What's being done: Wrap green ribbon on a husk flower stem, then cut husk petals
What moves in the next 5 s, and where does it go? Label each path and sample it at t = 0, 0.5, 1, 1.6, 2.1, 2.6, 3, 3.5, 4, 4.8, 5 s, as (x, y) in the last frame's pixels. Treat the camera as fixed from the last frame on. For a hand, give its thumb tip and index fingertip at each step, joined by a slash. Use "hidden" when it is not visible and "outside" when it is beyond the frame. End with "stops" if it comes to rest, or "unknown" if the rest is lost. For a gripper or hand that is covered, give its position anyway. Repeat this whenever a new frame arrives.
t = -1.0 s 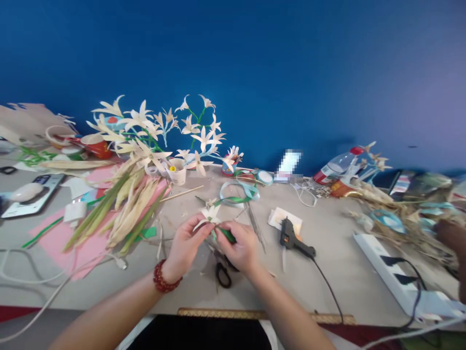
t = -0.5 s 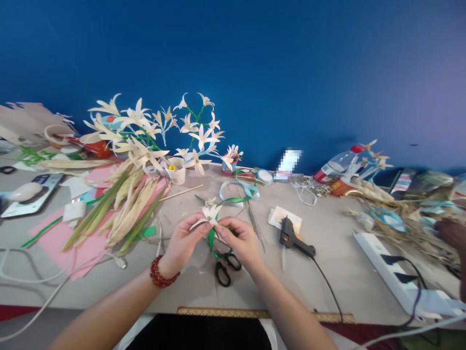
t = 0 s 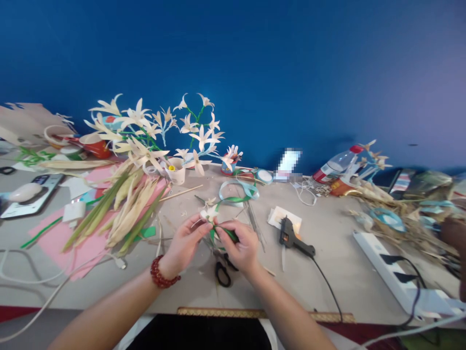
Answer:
cream corn husk flower: (210, 215) (207, 219) (208, 219) (211, 219) (212, 226) (211, 225) (212, 224) (212, 230) (212, 231) (212, 223) (212, 222)
green satin ribbon: (229, 233) (230, 235) (230, 234) (223, 232) (223, 248) (224, 241) (224, 234) (219, 240) (220, 240) (227, 234) (226, 234)
left hand: (212, 225)/(213, 218) (213, 228)/(212, 222) (214, 230)/(213, 225) (211, 227)/(213, 220) (212, 237)/(215, 230) (214, 236)/(217, 229) (213, 231)/(215, 226) (216, 239)/(219, 232) (216, 241)/(218, 235) (214, 232)/(212, 222) (214, 230)/(213, 226)
right hand: (219, 230)/(216, 231) (220, 230)/(217, 233) (221, 230)/(219, 235) (233, 216)/(226, 233) (221, 245)/(215, 248) (226, 229)/(217, 238) (217, 238)/(222, 236) (218, 242)/(215, 240) (217, 243)/(214, 243) (218, 233)/(218, 238) (216, 234)/(216, 241)

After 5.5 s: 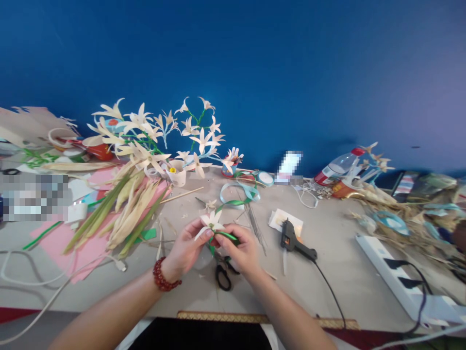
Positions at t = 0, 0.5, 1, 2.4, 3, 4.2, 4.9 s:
right hand: (218, 236)/(218, 242) (219, 235)/(219, 241) (220, 234)/(217, 238) (220, 235)/(218, 234) (220, 233)/(225, 239) (220, 236)/(226, 242) (218, 239)/(228, 238)

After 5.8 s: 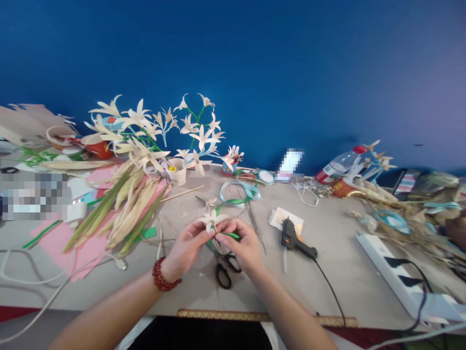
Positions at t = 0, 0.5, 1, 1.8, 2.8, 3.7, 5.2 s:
right hand: (218, 237)/(229, 239) (220, 236)/(230, 242) (219, 240)/(229, 238) (220, 237)/(220, 243) (220, 234)/(226, 239) (218, 236)/(228, 240) (221, 237)/(221, 241)

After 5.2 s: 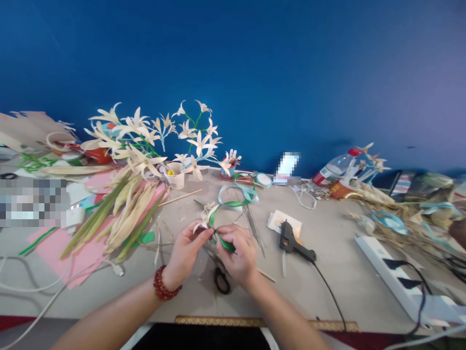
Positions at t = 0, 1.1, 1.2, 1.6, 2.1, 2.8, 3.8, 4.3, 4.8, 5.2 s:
right hand: (219, 241)/(219, 245) (217, 235)/(226, 239) (217, 236)/(226, 239) (215, 235)/(225, 241) (218, 241)/(216, 246) (214, 236)/(225, 237) (213, 238)/(219, 243) (219, 237)/(225, 240) stops

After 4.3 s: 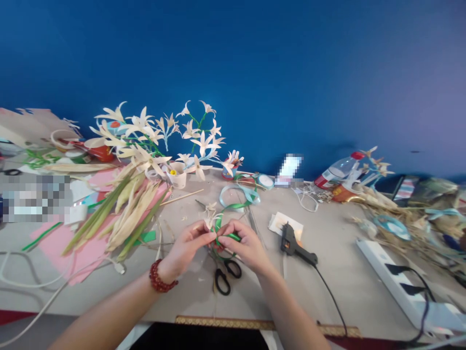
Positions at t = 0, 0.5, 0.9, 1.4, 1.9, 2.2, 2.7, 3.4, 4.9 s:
green satin ribbon: (229, 235) (228, 237) (230, 239) (229, 237) (227, 236) (227, 241) (223, 244) (228, 236) (224, 245)
right hand: (221, 238)/(227, 240) (220, 241)/(228, 239) (219, 237)/(226, 241) (218, 236)/(223, 239) (218, 239)/(225, 238) (221, 237)/(221, 240) (218, 239)/(215, 243) (218, 239)/(226, 239) (220, 241)/(218, 247)

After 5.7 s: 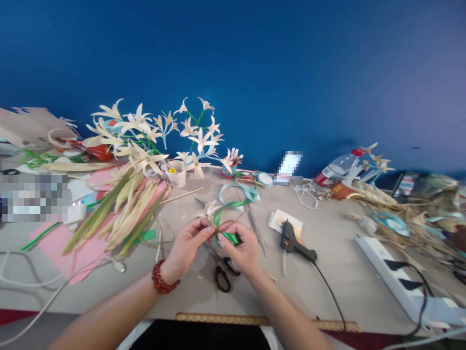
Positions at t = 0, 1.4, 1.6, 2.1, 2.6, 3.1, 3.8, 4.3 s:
cream corn husk flower: (210, 213) (208, 214) (206, 214) (208, 214) (207, 212) (206, 213) (204, 217) (201, 244)
green satin ribbon: (227, 236) (225, 242) (227, 235) (228, 237) (226, 232) (227, 231) (225, 234) (225, 255)
left hand: (214, 228)/(212, 229) (215, 230)/(213, 229) (214, 232)/(214, 231) (217, 234)/(215, 229) (213, 229)/(212, 232) (216, 230)/(214, 231) (213, 233)/(214, 236) (211, 248)/(215, 248)
right hand: (221, 235)/(226, 241) (219, 238)/(220, 244) (217, 237)/(226, 241) (219, 238)/(226, 241) (218, 236)/(224, 238) (218, 235)/(224, 237) (231, 237)/(227, 224) (247, 285)/(239, 260)

